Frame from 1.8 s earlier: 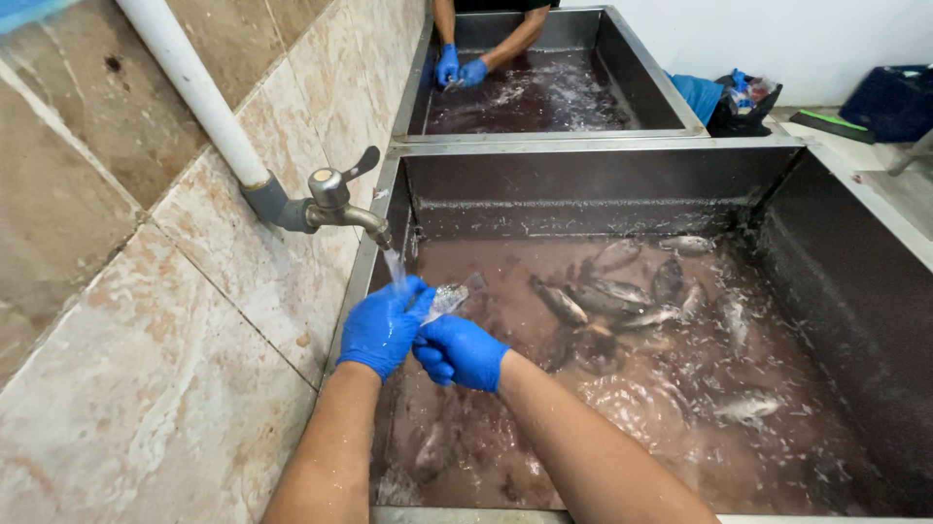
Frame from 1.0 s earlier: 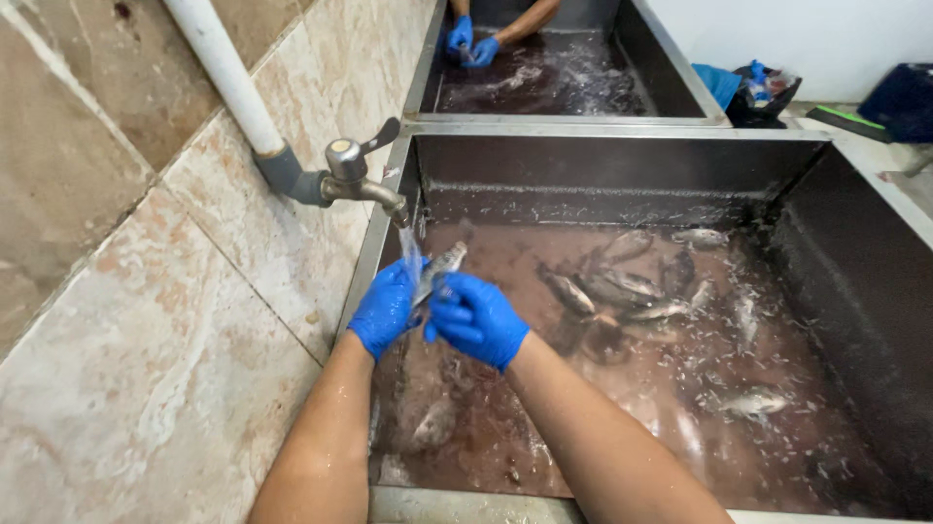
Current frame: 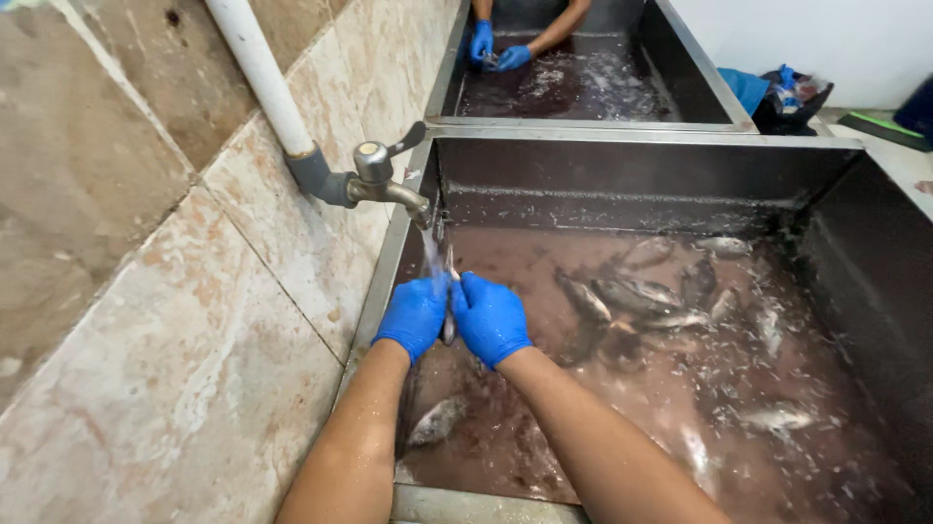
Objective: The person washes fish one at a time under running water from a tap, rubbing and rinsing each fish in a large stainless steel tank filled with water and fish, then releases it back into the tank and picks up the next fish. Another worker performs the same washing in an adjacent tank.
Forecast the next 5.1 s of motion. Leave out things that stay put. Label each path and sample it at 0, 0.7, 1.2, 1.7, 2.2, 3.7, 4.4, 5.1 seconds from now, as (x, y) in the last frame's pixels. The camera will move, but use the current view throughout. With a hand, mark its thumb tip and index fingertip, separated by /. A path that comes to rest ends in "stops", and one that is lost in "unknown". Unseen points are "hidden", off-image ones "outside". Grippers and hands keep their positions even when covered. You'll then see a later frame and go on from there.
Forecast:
small silver-grey fish: (449, 295) (443, 284) (500, 283) outside hidden hidden hidden hidden
small silver-grey fish: (777, 419) (777, 419) (777, 419) (777, 419) (777, 419) (756, 428) (631, 378) (420, 302)
left hand: (445, 279)/(446, 296) (429, 284)/(444, 263) (447, 288)/(451, 279) (436, 427)/(422, 416) (437, 442)/(428, 421) (425, 398)/(413, 404) (449, 397)/(434, 405) (430, 320)/(446, 333)
right hand: (454, 285)/(465, 292) (455, 284)/(453, 269) (509, 277)/(511, 284) outside outside (775, 461)/(746, 394) (622, 387)/(629, 392) (434, 340)/(435, 326)

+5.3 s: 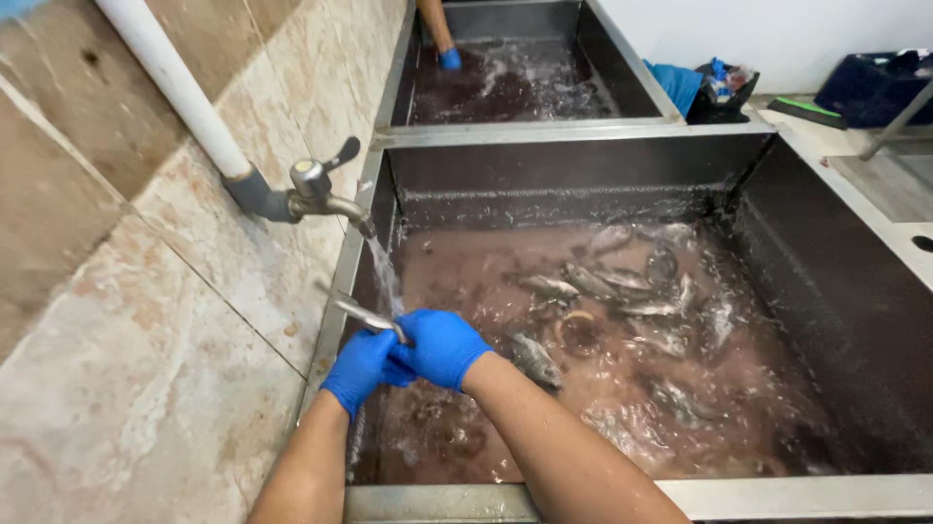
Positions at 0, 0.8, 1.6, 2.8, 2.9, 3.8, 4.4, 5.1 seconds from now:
small silver-grey fish: (375, 319) (382, 318) (406, 309) (408, 309) (405, 313) (400, 306) (413, 310) (420, 308)
left hand: (394, 331)/(408, 343) (406, 331)/(420, 337) (415, 326)/(409, 325) (402, 311)/(409, 332) (402, 309)/(409, 330) (391, 303)/(395, 315) (401, 316)/(396, 327) (402, 308)/(389, 313)
right hand: (391, 352)/(405, 343) (402, 363)/(415, 351) (414, 316)/(418, 322) (406, 334)/(409, 322) (405, 335)/(402, 327) (406, 335)/(404, 328) (406, 351)/(403, 349) (409, 333)/(404, 346)

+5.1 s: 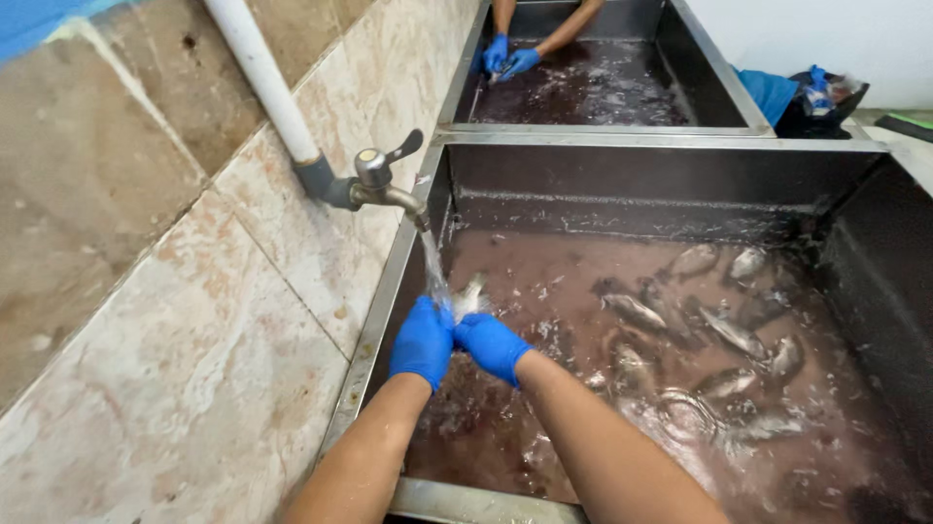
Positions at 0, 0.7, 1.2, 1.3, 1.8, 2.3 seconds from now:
small silver-grey fish: (464, 306) (463, 314) (447, 309) (445, 309) (443, 305) (444, 293)
left hand: (445, 303)/(432, 307) (455, 335)/(446, 315) (434, 307)/(443, 301) (431, 307)/(439, 294) (436, 306)/(436, 286) (443, 312)/(445, 286)
right hand: (450, 329)/(444, 342) (457, 332)/(466, 353) (478, 297)/(493, 318) (479, 298)/(489, 318) (474, 301)/(488, 284) (445, 312)/(453, 287)

